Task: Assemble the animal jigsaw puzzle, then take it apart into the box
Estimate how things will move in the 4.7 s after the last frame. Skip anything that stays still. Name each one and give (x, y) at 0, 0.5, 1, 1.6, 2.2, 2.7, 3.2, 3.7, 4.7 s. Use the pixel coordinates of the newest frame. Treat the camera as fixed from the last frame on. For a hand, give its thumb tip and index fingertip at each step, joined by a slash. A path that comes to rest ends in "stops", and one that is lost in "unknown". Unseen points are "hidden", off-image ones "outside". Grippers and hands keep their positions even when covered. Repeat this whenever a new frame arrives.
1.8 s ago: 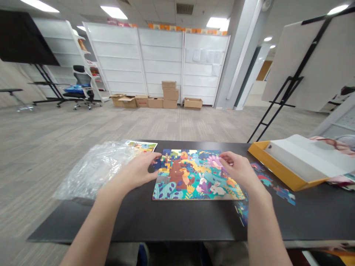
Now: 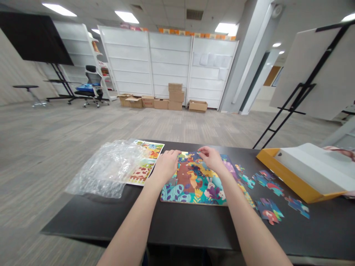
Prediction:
dark blue puzzle piece with orange markings: (195, 157) (194, 157) (197, 153) (190, 153) (186, 157) (191, 162) (191, 162) (190, 162) (188, 162)
left hand: (177, 159)/(181, 154) (179, 159)/(182, 157) (178, 157)/(181, 156) (181, 164)/(183, 160) (181, 161)/(185, 153) (187, 173)/(188, 167) (191, 174)/(191, 166) stops
right hand: (199, 154)/(197, 153) (198, 155)/(194, 154) (203, 157)/(197, 149) (193, 155)/(192, 150) (189, 158)/(189, 156) (194, 161)/(194, 156) (194, 161)/(195, 160) (193, 163)/(193, 161) (193, 162)/(191, 156)

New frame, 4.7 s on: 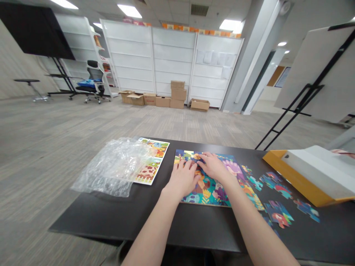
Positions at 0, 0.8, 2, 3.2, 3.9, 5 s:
puzzle piece with red animal: (279, 218) (279, 218) (279, 218) (279, 218) (281, 214) (216, 171)
left hand: (199, 175)/(197, 167) (199, 175)/(197, 167) (200, 175)/(197, 166) (198, 171)/(196, 165) (198, 170)/(197, 166) (212, 175)/(214, 172)
right hand: (199, 162)/(196, 156) (199, 161)/(197, 159) (199, 163)/(196, 161) (286, 223)/(278, 211) (274, 214)/(274, 206) (219, 170)/(216, 165)

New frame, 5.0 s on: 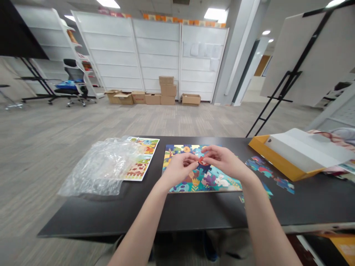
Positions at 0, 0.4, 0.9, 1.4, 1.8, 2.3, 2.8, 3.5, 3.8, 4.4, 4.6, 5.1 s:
puzzle piece with red animal: (202, 160) (200, 157) (199, 157) (170, 154) stops
left hand: (199, 165)/(200, 162) (198, 163)/(198, 157) (199, 169)/(198, 156) (169, 159)/(168, 152) (166, 162)/(168, 158) (171, 162)/(168, 158) (173, 162)/(167, 159) (174, 160)/(168, 160) (173, 160)/(167, 158) (173, 159)/(167, 157) (173, 160)/(167, 157) (163, 159)/(165, 155)
right hand: (204, 159)/(202, 155) (208, 158)/(206, 160) (206, 160)/(204, 156) (203, 161)/(201, 158) (202, 163)/(200, 163) (201, 164)/(200, 164) (202, 163)/(200, 164) (202, 164)/(201, 164) (208, 162)/(206, 162) (257, 167)/(256, 163) (244, 157)/(241, 154) (234, 159)/(232, 153)

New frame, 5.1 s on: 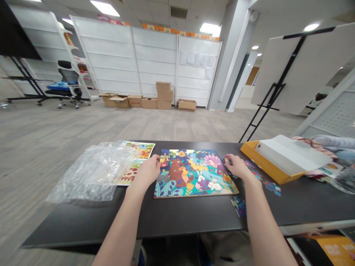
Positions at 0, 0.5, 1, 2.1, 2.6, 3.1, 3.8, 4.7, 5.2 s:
purple puzzle piece with orange pattern: (228, 162) (228, 153) (200, 157) (196, 164) (195, 164) (197, 154) (201, 153) (194, 158) (196, 158)
left hand: (158, 163)/(160, 159) (162, 164)/(161, 161) (161, 164)/(160, 161) (189, 176)/(190, 171) (191, 177)/(189, 172) stops
right hand: (226, 163)/(225, 157) (229, 154)/(232, 150) (206, 157)/(202, 155) (199, 163)/(194, 162) (199, 162)/(195, 161) (196, 154)/(194, 153) (199, 152)/(196, 151) (196, 161)/(193, 159) (203, 160)/(196, 160)

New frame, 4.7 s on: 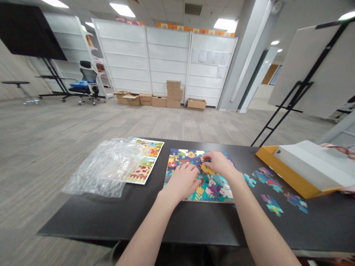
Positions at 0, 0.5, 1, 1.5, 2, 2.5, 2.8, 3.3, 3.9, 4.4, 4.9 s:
navy puzzle piece with green tips: (265, 225) (265, 225) (265, 225) (265, 225) (265, 225) (265, 225) (265, 225) (263, 225) (245, 197) (202, 164) (190, 171)
left hand: (201, 181)/(199, 177) (201, 180)/(198, 176) (201, 180)/(198, 177) (200, 180)/(198, 177) (200, 179)/(198, 176) (201, 179)/(198, 176) (201, 179)/(198, 176) (202, 180)/(198, 178) (197, 179)/(196, 178) (166, 158)/(170, 157) (183, 169)/(188, 167)
right hand: (206, 163)/(202, 161) (214, 162)/(206, 163) (206, 163)/(202, 161) (205, 164)/(202, 163) (208, 165)/(206, 162) (294, 198)/(293, 199) (274, 228)/(263, 209) (271, 231)/(258, 213) (246, 193)/(250, 188) (204, 165)/(207, 162) (195, 169)/(196, 168)

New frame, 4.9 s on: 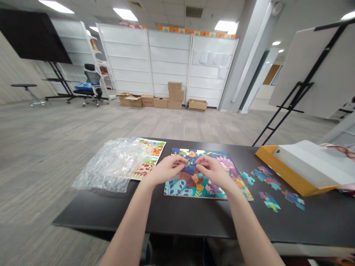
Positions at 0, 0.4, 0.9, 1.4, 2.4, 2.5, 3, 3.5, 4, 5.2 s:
navy puzzle piece with green tips: (190, 168) (191, 167) (191, 165) (192, 165) (203, 149) (206, 146) (196, 151) (198, 148) (185, 149) (183, 150)
left hand: (184, 167)/(189, 165) (184, 171)/(189, 164) (186, 164)/(187, 158) (191, 164)/(190, 156) (190, 171)/(190, 172) (188, 169)/(190, 170) (184, 153)/(185, 152) (189, 148)/(187, 144) (184, 149)/(180, 144) (183, 149)/(184, 146)
right hand: (195, 166)/(197, 166) (195, 166)/(198, 166) (195, 171)/(199, 173) (193, 169)/(196, 168) (202, 148)/(202, 146) (205, 146)/(206, 144) (199, 149)/(198, 146) (202, 146)/(206, 143) (202, 146)/(201, 145) (212, 163)/(211, 165)

